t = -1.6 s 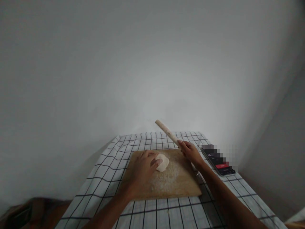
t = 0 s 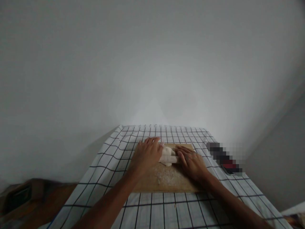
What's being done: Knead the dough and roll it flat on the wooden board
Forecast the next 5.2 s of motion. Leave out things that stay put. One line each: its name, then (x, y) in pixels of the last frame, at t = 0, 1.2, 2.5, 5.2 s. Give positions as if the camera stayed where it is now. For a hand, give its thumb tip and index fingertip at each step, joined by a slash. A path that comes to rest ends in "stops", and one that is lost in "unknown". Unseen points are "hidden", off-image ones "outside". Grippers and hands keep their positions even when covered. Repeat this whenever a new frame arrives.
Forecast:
wooden rolling pin: (169, 159) (166, 150) (164, 149) (168, 154)
left hand: (162, 145)/(161, 140) (162, 142)/(159, 146) (162, 140)/(157, 149) unknown
right hand: (180, 154)/(175, 151) (170, 139)/(168, 139) (169, 135)/(171, 140) (178, 144)/(176, 145)

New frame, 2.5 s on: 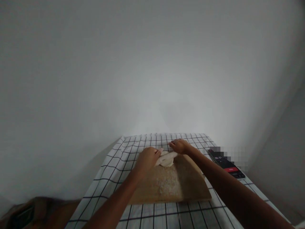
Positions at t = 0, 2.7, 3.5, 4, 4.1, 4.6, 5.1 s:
wooden rolling pin: (165, 158) (169, 163) (170, 165) (171, 166) (172, 167) (172, 165) (173, 167)
piece of white dough: (166, 160) (167, 159) (169, 168) stops
right hand: (169, 143)/(172, 148) (178, 152)/(176, 153) (177, 153)/(180, 161) (180, 155)/(176, 153) (180, 157)/(176, 154) (177, 153)/(175, 155) (180, 155)/(176, 154)

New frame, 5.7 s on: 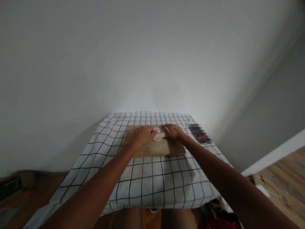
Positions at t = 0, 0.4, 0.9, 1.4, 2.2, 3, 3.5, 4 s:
right hand: (165, 128)/(164, 128) (165, 128)/(164, 127) (166, 129)/(164, 127) (165, 127)/(165, 128) (162, 124)/(163, 128) (164, 129)/(167, 137) (165, 126)/(163, 127) (167, 129)/(163, 128)

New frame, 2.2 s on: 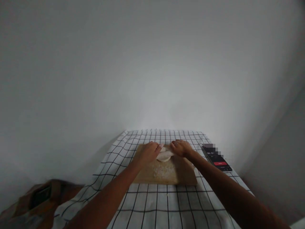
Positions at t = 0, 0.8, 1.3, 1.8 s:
right hand: (171, 144)/(173, 147) (173, 150)/(177, 158) (175, 146)/(172, 146) (176, 149)/(173, 147)

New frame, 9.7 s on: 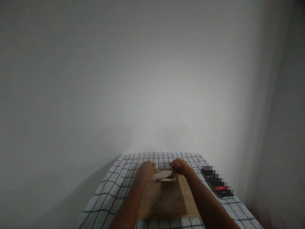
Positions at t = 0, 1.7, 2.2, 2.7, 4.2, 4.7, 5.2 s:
wooden rolling pin: (163, 174) (165, 171) (166, 176) (166, 181) (167, 180) (165, 177) (165, 173)
left hand: (154, 163)/(152, 168) (157, 162)/(155, 166) (157, 173)/(157, 171) unknown
right hand: (174, 166)/(173, 167) (174, 161)/(174, 164) (176, 170)/(175, 170) (175, 175)/(173, 174) (175, 174)/(174, 173) (176, 169)/(176, 170) (175, 167)/(174, 167)

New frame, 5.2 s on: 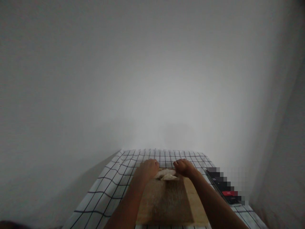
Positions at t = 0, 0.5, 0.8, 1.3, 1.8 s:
wooden rolling pin: (166, 172) (168, 180) (168, 185) (168, 183) (162, 187)
piece of white dough: (168, 176) (168, 178) (168, 181) (169, 180) (161, 177)
left hand: (157, 164)/(155, 167) (158, 173)/(157, 172) (157, 179)/(159, 175) (170, 175)/(170, 173) (159, 175)/(156, 177)
right hand: (177, 166)/(176, 167) (178, 172)/(176, 173) (180, 177)/(178, 178) (181, 179)/(180, 181) (180, 179)/(179, 182)

